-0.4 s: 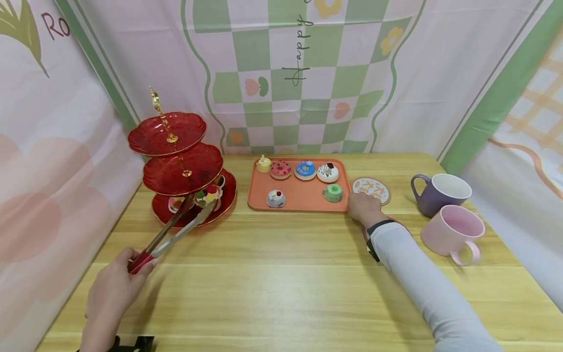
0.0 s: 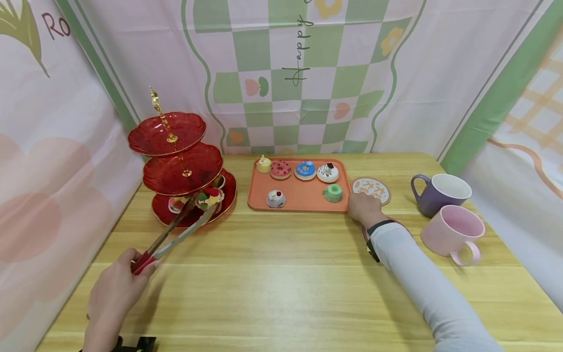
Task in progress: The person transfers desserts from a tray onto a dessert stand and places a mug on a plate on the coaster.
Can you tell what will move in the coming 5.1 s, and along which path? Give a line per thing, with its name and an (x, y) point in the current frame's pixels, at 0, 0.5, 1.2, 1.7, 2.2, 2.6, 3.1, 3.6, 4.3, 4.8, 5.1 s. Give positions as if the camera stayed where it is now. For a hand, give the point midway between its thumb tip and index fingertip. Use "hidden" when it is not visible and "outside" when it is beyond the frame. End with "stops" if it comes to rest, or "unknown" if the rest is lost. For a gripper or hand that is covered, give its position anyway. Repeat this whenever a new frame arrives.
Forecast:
metal tongs with red handle: (172, 237) (176, 233) (175, 234) (170, 237) (166, 238) (168, 240) (174, 237) (181, 231) (178, 237) (194, 231) (206, 223)
left hand: (158, 266) (163, 261) (160, 261) (156, 264) (151, 266) (154, 269) (163, 262) (167, 256) (162, 268) (181, 256) (191, 248)

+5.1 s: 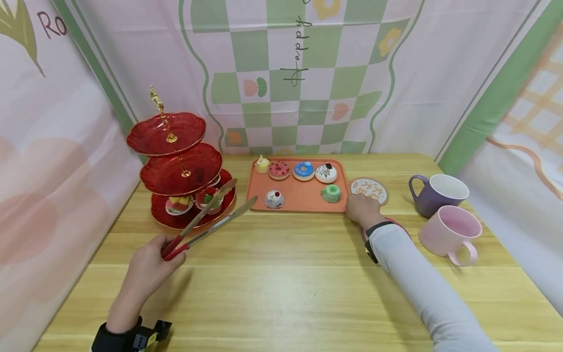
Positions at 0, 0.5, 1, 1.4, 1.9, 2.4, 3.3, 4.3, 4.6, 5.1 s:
metal tongs with red handle: (204, 224) (216, 209) (228, 205) (236, 198) (247, 194) (256, 190) (258, 187) (257, 187) (255, 188) (244, 193)
left hand: (189, 249) (201, 235) (214, 227) (224, 219) (236, 214) (244, 210) (247, 205) (245, 206) (242, 208) (231, 213)

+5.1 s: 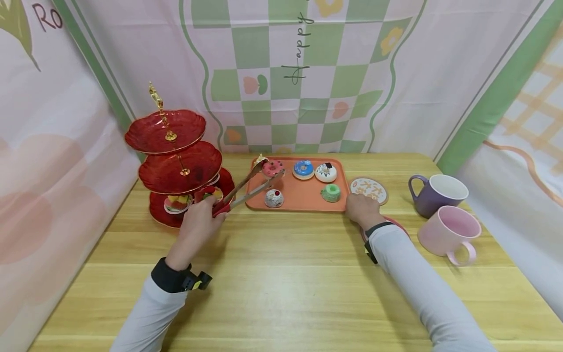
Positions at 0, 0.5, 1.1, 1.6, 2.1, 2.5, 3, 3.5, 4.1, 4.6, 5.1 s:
metal tongs with red handle: (244, 192) (234, 196) (224, 190) (204, 178) (185, 183) (177, 184) (180, 186) (182, 187) (183, 186) (201, 180) (218, 180)
pink frosted donut: (273, 168) (266, 168) (258, 159) (238, 140) (214, 145) (203, 148) (203, 151) (203, 158) stops
left hand: (231, 212) (219, 214) (207, 213) (186, 205) (167, 210) (158, 213) (161, 216) (164, 213) (166, 212) (185, 207) (202, 207)

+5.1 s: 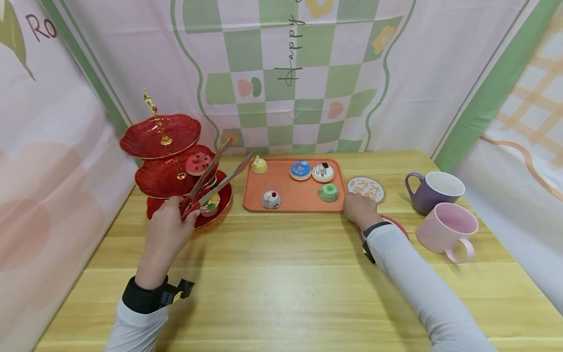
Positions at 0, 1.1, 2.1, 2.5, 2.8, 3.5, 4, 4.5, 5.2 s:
metal tongs with red handle: (213, 183) (240, 192) (258, 192) (266, 188) (272, 185) (278, 185) (279, 186) (277, 187) (269, 191)
left hand: (198, 210) (226, 213) (247, 211) (254, 206) (259, 204) (264, 205) (265, 205) (266, 205) (259, 210)

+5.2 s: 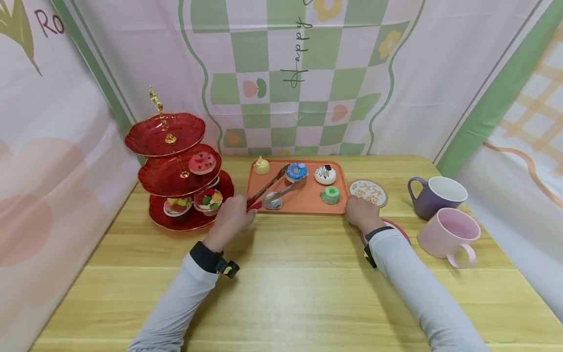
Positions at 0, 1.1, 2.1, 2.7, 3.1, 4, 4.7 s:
metal tongs with red handle: (273, 192) (240, 206) (194, 208) (174, 209) (150, 209) (121, 218) (121, 210)
blue frosted donut: (296, 172) (272, 180) (238, 170) (219, 164) (195, 163) (165, 169) (159, 170)
left hand: (261, 211) (226, 226) (178, 232) (155, 237) (132, 241) (101, 249) (100, 239)

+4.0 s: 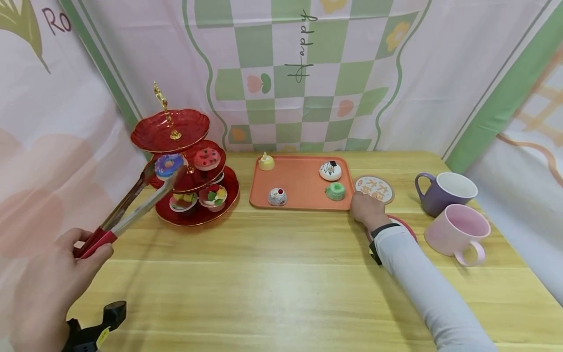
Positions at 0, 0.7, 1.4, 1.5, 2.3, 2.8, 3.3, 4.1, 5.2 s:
metal tongs with red handle: (128, 213) (127, 205) (126, 206) (122, 210) (140, 219) (170, 219) (190, 209) (249, 195) (290, 189)
left hand: (108, 243) (108, 234) (107, 236) (106, 239) (122, 250) (156, 242) (172, 233) (231, 216) (274, 204)

